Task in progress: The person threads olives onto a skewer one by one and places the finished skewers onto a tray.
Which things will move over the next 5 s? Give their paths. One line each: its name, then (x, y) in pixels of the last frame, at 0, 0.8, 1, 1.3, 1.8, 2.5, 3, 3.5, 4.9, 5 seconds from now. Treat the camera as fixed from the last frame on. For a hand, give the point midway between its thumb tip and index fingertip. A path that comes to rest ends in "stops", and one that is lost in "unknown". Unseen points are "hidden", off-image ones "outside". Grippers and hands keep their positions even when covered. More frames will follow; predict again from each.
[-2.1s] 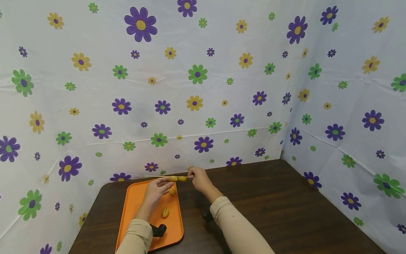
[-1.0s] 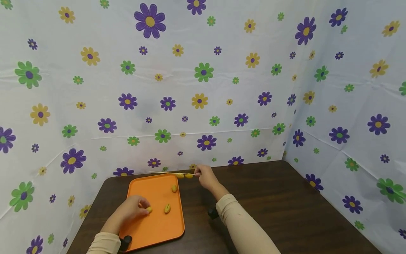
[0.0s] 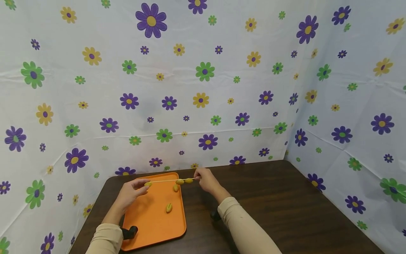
green olive: (148, 185) (148, 182) (147, 182) (147, 182) (148, 180) (152, 180) (154, 179) (156, 179) (165, 181) (165, 181)
left hand: (148, 186) (147, 184) (147, 183) (147, 183) (147, 183) (151, 182) (153, 180) (156, 180) (165, 183) (166, 183)

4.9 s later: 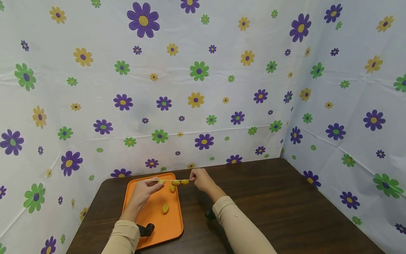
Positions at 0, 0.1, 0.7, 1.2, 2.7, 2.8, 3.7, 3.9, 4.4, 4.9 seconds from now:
wooden skewer with olives: (169, 181) (169, 181) (168, 181) (167, 180) (174, 179) (174, 179) (176, 181) stops
green olive: (160, 182) (161, 182) (165, 182) (164, 181) (171, 180) (171, 181) (173, 182) stops
green olive: (166, 208) (166, 208) (166, 208) (166, 208) (164, 203) (160, 199) (154, 183) (153, 183) (150, 182) (152, 179)
left hand: (161, 184) (162, 184) (164, 184) (162, 182) (161, 208) (159, 205) (152, 186) (152, 185) (148, 184) (149, 182)

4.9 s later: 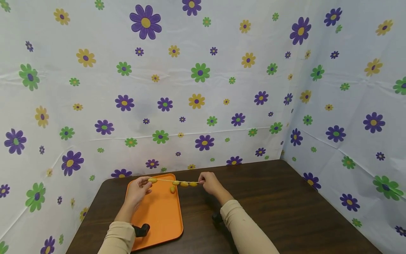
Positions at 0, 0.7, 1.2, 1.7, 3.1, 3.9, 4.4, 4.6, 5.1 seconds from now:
green olive: (152, 180) (155, 181) (156, 180) (156, 183) (158, 183) (159, 185) stops
left hand: (150, 183) (152, 183) (151, 182) (153, 184) (157, 183) (158, 185) stops

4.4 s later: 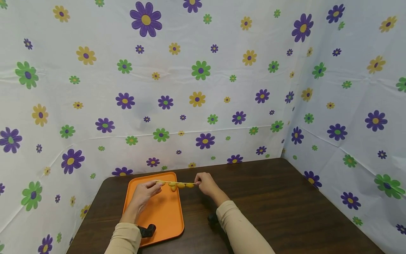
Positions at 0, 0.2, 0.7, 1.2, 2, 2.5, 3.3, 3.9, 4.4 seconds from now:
wooden skewer with olives: (174, 183) (174, 183) (172, 184) (177, 179) (183, 175) (183, 175) (183, 179) (183, 183) (183, 184)
green olive: (173, 184) (172, 184) (170, 184) (174, 180) (180, 175) (181, 175) (180, 179) (182, 184) (182, 185)
green olive: (161, 183) (162, 183) (162, 184) (165, 180) (172, 174) (173, 174) (172, 178) (173, 185) (173, 186)
green olive: (174, 188) (174, 188) (174, 188) (174, 188) (173, 185) (166, 183) (158, 183) stops
left hand: (160, 184) (160, 184) (160, 185) (165, 192) (174, 189) (167, 186) (158, 185) (157, 186) (159, 188)
right hand: (196, 186) (196, 186) (193, 186) (197, 183) (203, 179) (204, 179) (203, 182) (205, 184) (206, 184)

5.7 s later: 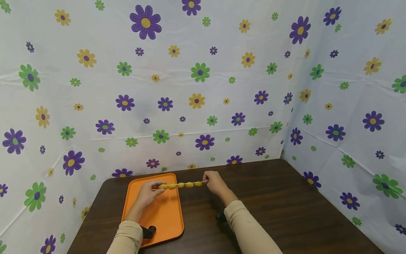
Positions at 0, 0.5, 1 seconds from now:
wooden skewer with olives: (182, 185) (180, 183) (171, 186)
green olive: (181, 185) (179, 183) (169, 186)
green olive: (172, 186) (170, 184) (162, 186)
green olive: (163, 187) (161, 184) (154, 186)
left hand: (163, 189) (157, 186) (138, 191)
right hand: (205, 184) (202, 184) (191, 188)

